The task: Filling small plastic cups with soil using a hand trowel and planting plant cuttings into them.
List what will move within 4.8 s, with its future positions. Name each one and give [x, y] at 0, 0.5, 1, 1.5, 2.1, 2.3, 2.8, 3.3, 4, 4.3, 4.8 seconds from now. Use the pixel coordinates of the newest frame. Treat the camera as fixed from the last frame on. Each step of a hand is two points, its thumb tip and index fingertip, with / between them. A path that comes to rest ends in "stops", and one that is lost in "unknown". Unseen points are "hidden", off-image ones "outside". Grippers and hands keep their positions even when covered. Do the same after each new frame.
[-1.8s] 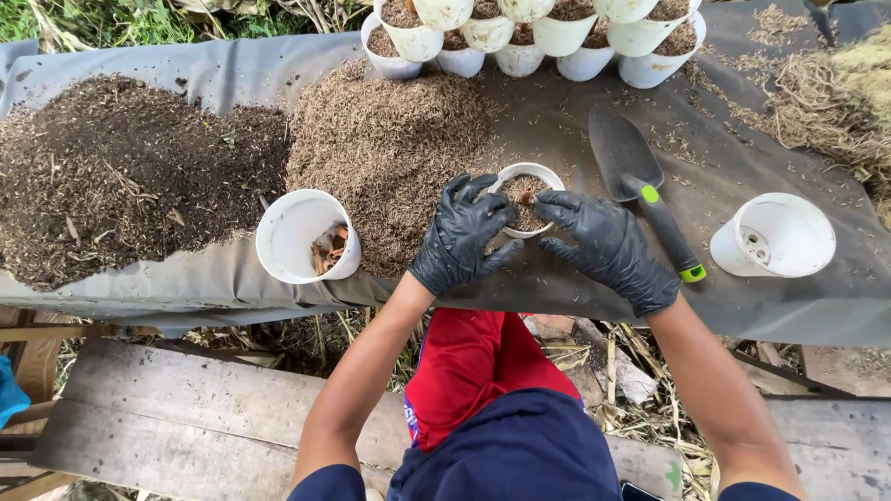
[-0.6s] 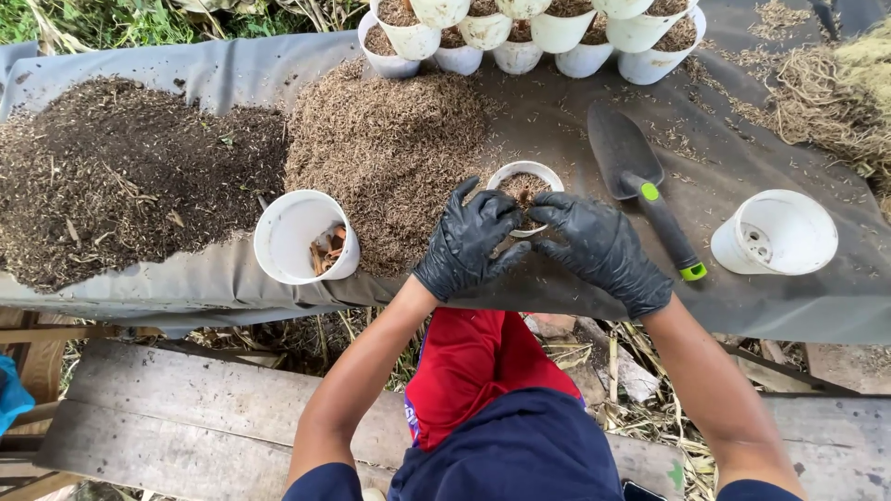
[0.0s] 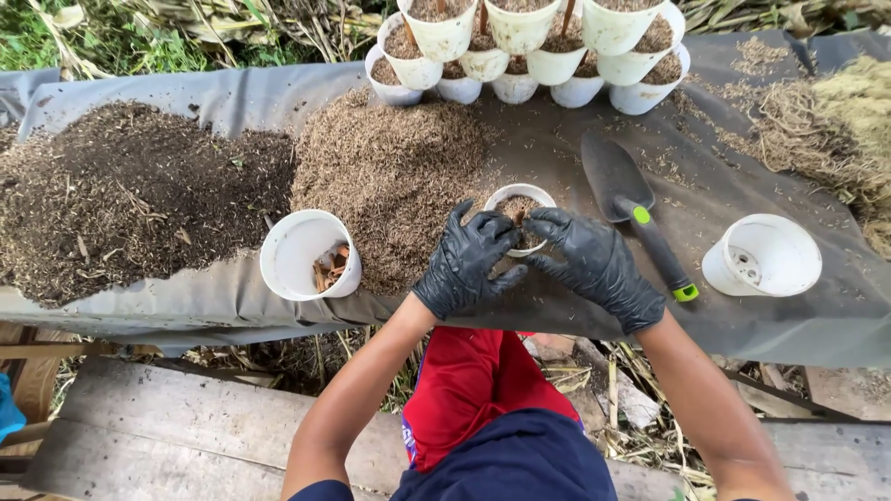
left hand: [528, 271]/[519, 237] [523, 275]/[512, 233] [519, 263]/[514, 213] [519, 268]/[513, 228] [519, 257]/[512, 240] [516, 250]/[507, 239] [512, 253]/[502, 240] [513, 254]/[502, 240] [518, 261]/[509, 220] [515, 262]/[512, 216] [522, 266]/[518, 211]
right hand: [526, 259]/[528, 225] [534, 260]/[536, 225] [528, 262]/[530, 228] [530, 261]/[533, 225] [538, 250]/[537, 228] [539, 251]/[538, 236] [531, 250]/[535, 234] [533, 256]/[530, 224] [527, 261]/[519, 208] stops

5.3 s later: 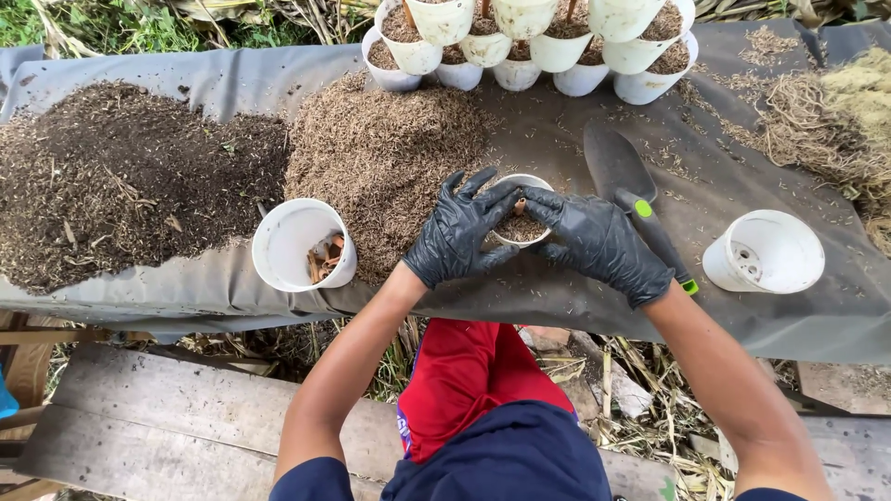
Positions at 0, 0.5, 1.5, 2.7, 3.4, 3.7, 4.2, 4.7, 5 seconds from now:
left hand: [516, 252]/[520, 194] [511, 254]/[512, 202] [514, 270]/[519, 231] [512, 258]/[502, 236] [507, 248]/[500, 221] [511, 253]/[499, 225] [514, 252]/[502, 223] [505, 250]/[501, 212] [511, 249]/[505, 209]
right hand: [541, 252]/[529, 204] [536, 255]/[526, 209] [527, 257]/[523, 227] [531, 247]/[539, 226] [518, 268]/[527, 228] [525, 264]/[532, 227] [534, 253]/[537, 225] [526, 259]/[526, 223] [531, 256]/[531, 217]

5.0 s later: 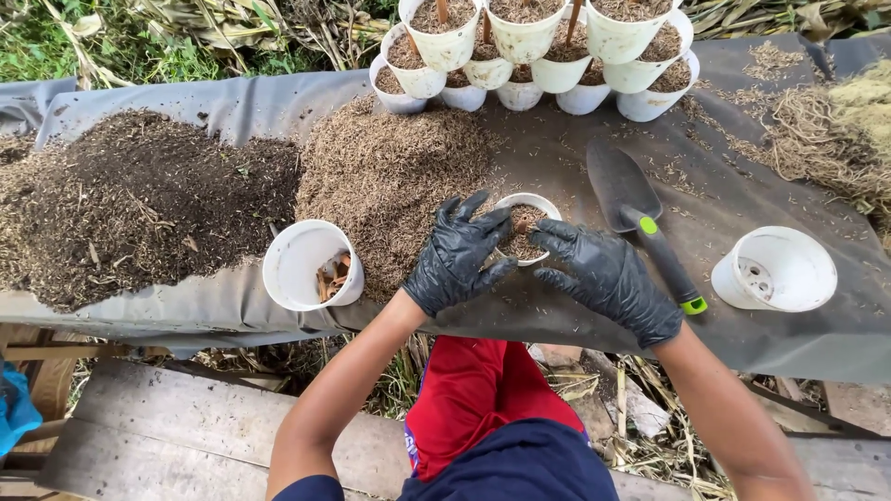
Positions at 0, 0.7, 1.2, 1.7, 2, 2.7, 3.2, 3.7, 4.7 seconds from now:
left hand: [516, 267]/[510, 228] [511, 270]/[508, 215] [452, 285]/[448, 230] [515, 280]/[511, 241] [510, 266]/[504, 253] [518, 264]/[511, 255] [518, 260]/[506, 252] [524, 263]/[519, 257] [526, 271]/[526, 239]
right hand: [535, 275]/[535, 236] [536, 276]/[531, 231] [566, 286]/[567, 251] [537, 260]/[538, 236] [532, 263]/[531, 248] [530, 260]/[533, 247] [529, 264]/[532, 246] [535, 263]/[538, 250] [529, 272]/[520, 243]

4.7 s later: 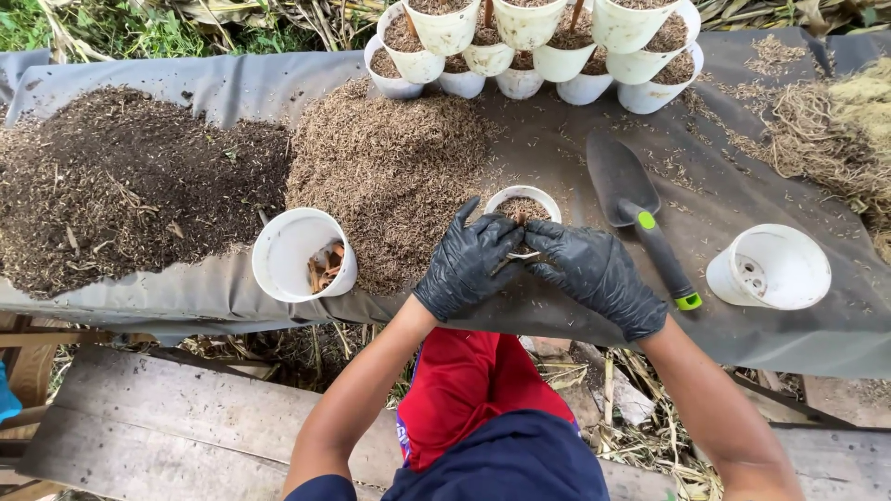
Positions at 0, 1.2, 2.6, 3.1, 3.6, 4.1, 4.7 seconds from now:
left hand: [523, 265]/[524, 232] [519, 270]/[524, 213] [513, 260]/[502, 243] [512, 268]/[507, 237] [515, 273]/[518, 238] [521, 264]/[515, 249] [520, 253]/[506, 253]
right hand: [527, 266]/[519, 237] [544, 267]/[531, 220] [536, 259]/[534, 233] [537, 268]/[526, 238] [532, 264]/[524, 236] [533, 256]/[528, 247] [534, 255]/[527, 248]

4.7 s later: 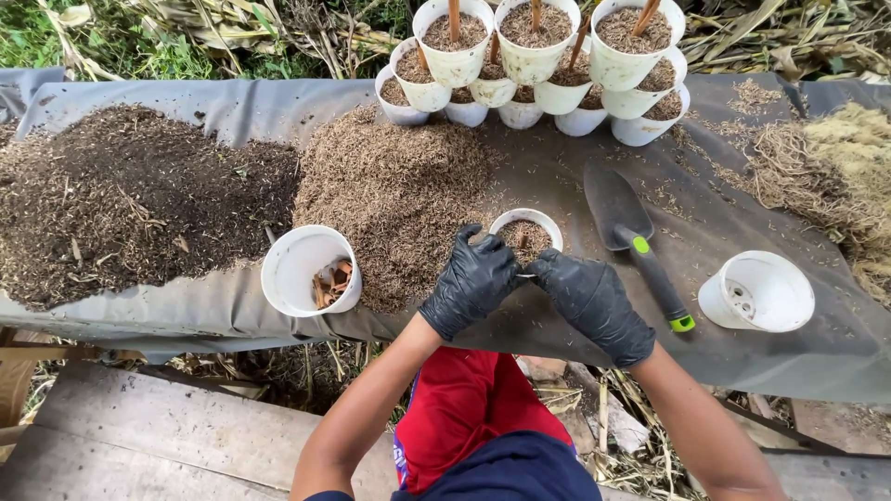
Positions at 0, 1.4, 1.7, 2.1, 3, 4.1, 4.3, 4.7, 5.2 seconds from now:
left hand: [523, 273]/[509, 273] [521, 287]/[516, 236] [522, 285]/[519, 238] [522, 285]/[518, 240] [516, 282]/[506, 265] [526, 280]/[516, 266] [528, 283]/[517, 273] [526, 279]/[512, 264] [525, 282]/[517, 258]
right hand: [536, 275]/[529, 268] [553, 281]/[527, 236] [556, 281]/[536, 239] [553, 281]/[536, 242] [542, 269]/[539, 249] [536, 282]/[532, 260] [536, 278]/[533, 266] [539, 279]/[542, 256] [536, 281]/[538, 258]

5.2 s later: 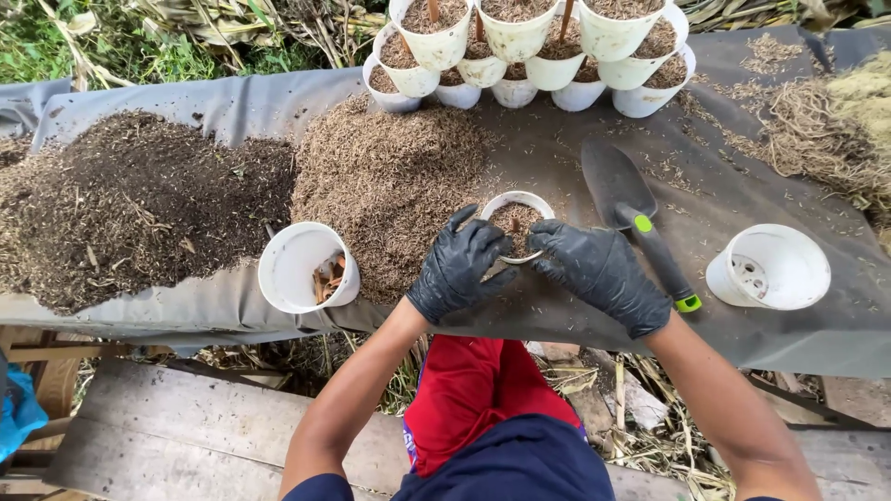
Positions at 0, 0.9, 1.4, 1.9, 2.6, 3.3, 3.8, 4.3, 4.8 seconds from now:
white plastic cup with soil and cutting: [517, 227] [515, 232] [515, 226] [521, 225] [517, 226] [518, 222] [516, 224] [515, 216] [516, 139]
left hand: [519, 269]/[511, 244] [520, 277]/[511, 228] [514, 269]/[509, 219] [518, 267]/[519, 215] [516, 265]/[508, 229] [523, 267]/[506, 255] [513, 268]/[499, 234] [505, 245]/[479, 196] [511, 165]/[479, 119]
right hand: [531, 267]/[533, 243] [539, 268]/[534, 232] [542, 260]/[522, 215] [547, 266]/[524, 217] [545, 260]/[529, 225] [527, 262]/[527, 248] [541, 256]/[540, 231] [534, 240]/[538, 217] [529, 163]/[539, 146]

